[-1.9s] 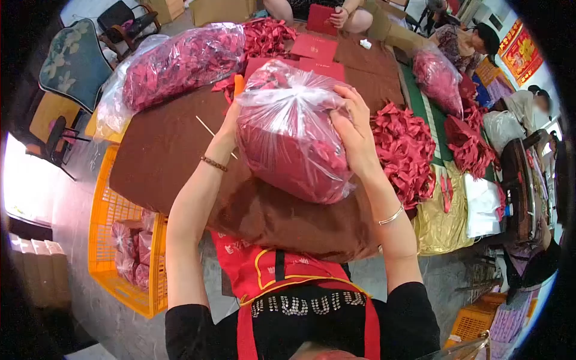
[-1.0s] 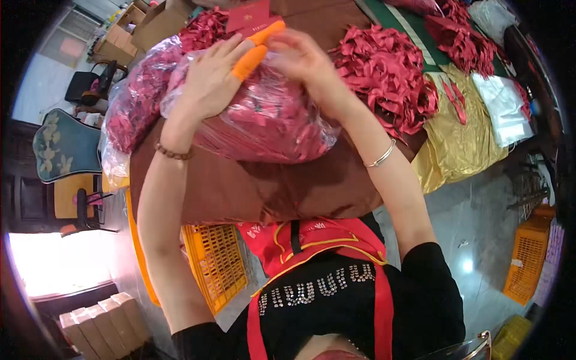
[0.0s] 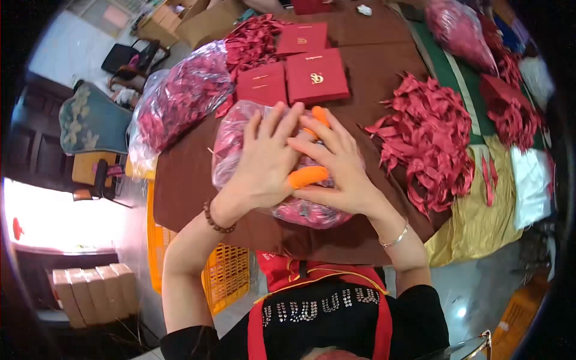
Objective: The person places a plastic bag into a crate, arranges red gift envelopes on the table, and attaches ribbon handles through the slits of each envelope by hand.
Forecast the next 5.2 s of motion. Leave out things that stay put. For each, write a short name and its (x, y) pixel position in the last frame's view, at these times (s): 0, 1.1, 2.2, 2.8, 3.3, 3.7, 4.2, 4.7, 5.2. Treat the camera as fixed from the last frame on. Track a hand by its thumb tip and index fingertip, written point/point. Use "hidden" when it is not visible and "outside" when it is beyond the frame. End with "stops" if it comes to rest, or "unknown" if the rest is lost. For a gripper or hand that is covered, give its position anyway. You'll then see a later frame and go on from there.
knotted clear plastic bag of red envelopes: (284, 166) (267, 159) (265, 158) (274, 159) (270, 161) (280, 160) (289, 157) (302, 165) (319, 175)
left hand: (313, 173)/(304, 126) (262, 169)/(254, 132) (241, 164)/(260, 139) (249, 163)/(267, 140) (257, 164)/(270, 142) (261, 160)/(263, 151) (264, 153)/(272, 142) (255, 150)/(273, 128) (245, 152)/(261, 127)
right hand: (297, 192)/(292, 145) (307, 181)/(299, 165) (304, 170)/(305, 156) (318, 157)/(316, 140) (311, 186)/(316, 168) (333, 193)/(334, 182) (337, 194)/(341, 180) (319, 219)/(357, 170) (343, 232)/(370, 171)

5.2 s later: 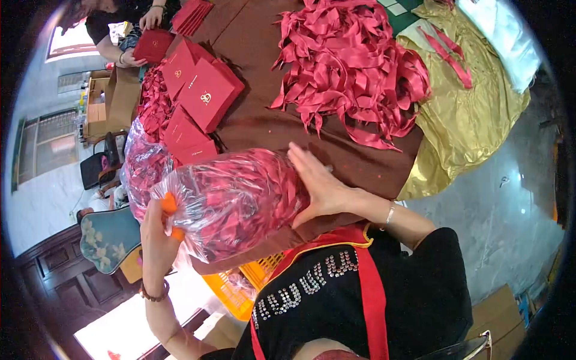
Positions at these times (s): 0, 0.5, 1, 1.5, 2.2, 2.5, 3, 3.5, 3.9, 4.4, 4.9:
knotted clear plastic bag of red envelopes: (234, 203) (228, 200) (191, 216) (194, 217) (207, 215) (206, 223) (171, 314) (206, 335) (213, 320) (203, 288) (205, 266)
left hand: (176, 229)/(169, 208) (169, 228)/(169, 207) (172, 226)/(138, 189) (173, 214)/(126, 181) (169, 207)/(122, 171) (169, 215)/(127, 178) (129, 315)/(98, 298) (179, 344)/(164, 345) (200, 326)/(188, 332) (190, 295)/(180, 298) (190, 263)/(186, 263)
right hand: (295, 227)/(288, 155) (306, 205)/(295, 156) (310, 204)/(288, 158) (306, 206)/(281, 167) (306, 205)/(281, 169) (306, 205)/(280, 172) (267, 233)/(239, 228) (235, 285)/(222, 283) (205, 264)/(195, 261) (208, 255)/(198, 253) (209, 253)/(199, 251)

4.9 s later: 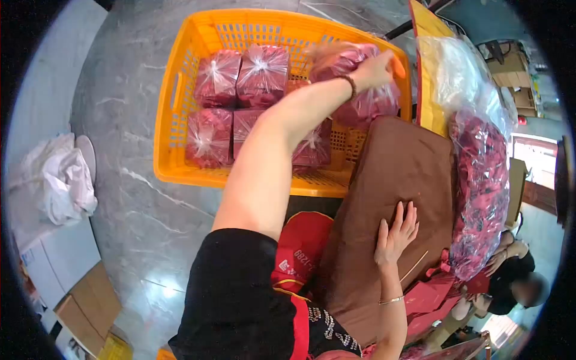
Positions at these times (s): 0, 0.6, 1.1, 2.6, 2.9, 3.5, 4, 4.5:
knotted clear plastic bag of red envelopes: (356, 85) (351, 146) (350, 135) hidden hidden hidden hidden hidden
small stack of red gift envelopes: (419, 298) (419, 298) (419, 298) (419, 298) (419, 298) (412, 300) (420, 298) (429, 289)
left hand: (388, 75)/(395, 68) (375, 146)/(374, 142) (368, 152)/(370, 149) (307, 102)/(314, 92) (425, 278)/(435, 268) (417, 284)/(437, 279) (422, 285)/(436, 275) (430, 276)/(444, 266)

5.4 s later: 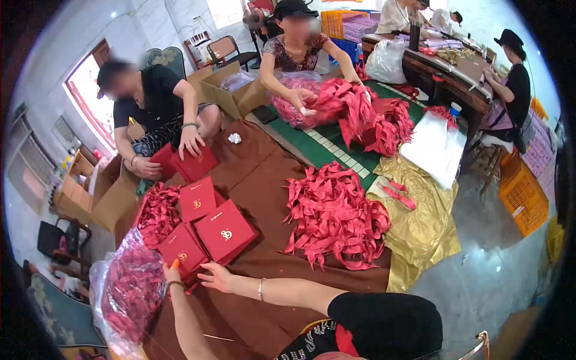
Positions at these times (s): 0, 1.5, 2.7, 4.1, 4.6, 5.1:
left hand: (176, 259)/(169, 257) (201, 279)/(177, 274) (216, 270)/(194, 266) (227, 272)/(206, 268) (234, 269)/(211, 263) (231, 269)/(209, 263)
right hand: (201, 263)/(201, 264) (254, 235)/(254, 226) (240, 232)/(242, 216) (276, 277)/(271, 275) (278, 279)/(274, 277) (253, 241)/(249, 231)

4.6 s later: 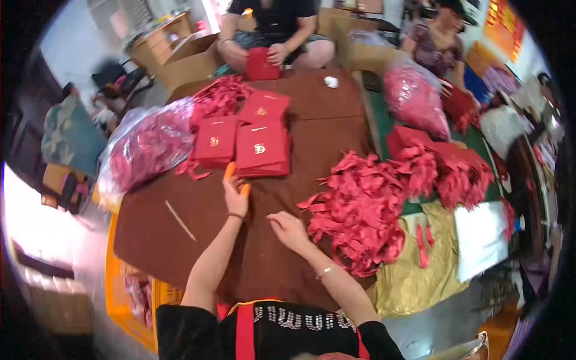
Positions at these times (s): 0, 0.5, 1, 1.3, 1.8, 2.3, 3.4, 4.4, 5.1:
thin wooden stick: (180, 220) (180, 220) (180, 220) (180, 220) (180, 220) (180, 220) (179, 220) (189, 220) (178, 101)
left hand: (246, 186)/(231, 167) (244, 184)/(230, 166) (246, 179)/(235, 162) (245, 167)/(237, 161) (216, 163)/(207, 160) (215, 146)/(196, 134) (170, 225)/(175, 207) (189, 222)/(192, 217) (191, 98)/(195, 90)
right hand: (272, 222)/(270, 218) (280, 175)/(283, 164) (266, 166)/(279, 150) (276, 155)/(288, 149) (279, 155)/(291, 149) (303, 147)/(333, 142) (301, 203)/(294, 195) (269, 242)/(263, 224) (268, 242)/(268, 226)

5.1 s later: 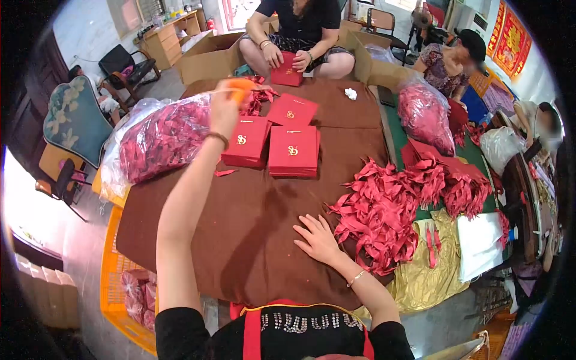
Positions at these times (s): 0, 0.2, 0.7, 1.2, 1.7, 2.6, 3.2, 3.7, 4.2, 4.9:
thin wooden stick: (230, 90) (303, 119) (300, 107) (310, 207) (265, 215) (193, 196) stops
left hand: (240, 89)/(245, 83) (311, 122)/(316, 120) (299, 99)/(304, 90) (307, 220)/(319, 207) (260, 224)/(270, 215) (215, 188)/(224, 181) (251, 177)/(254, 165) (293, 179)/(299, 163) (290, 179)/(295, 164) (289, 180)/(292, 161)

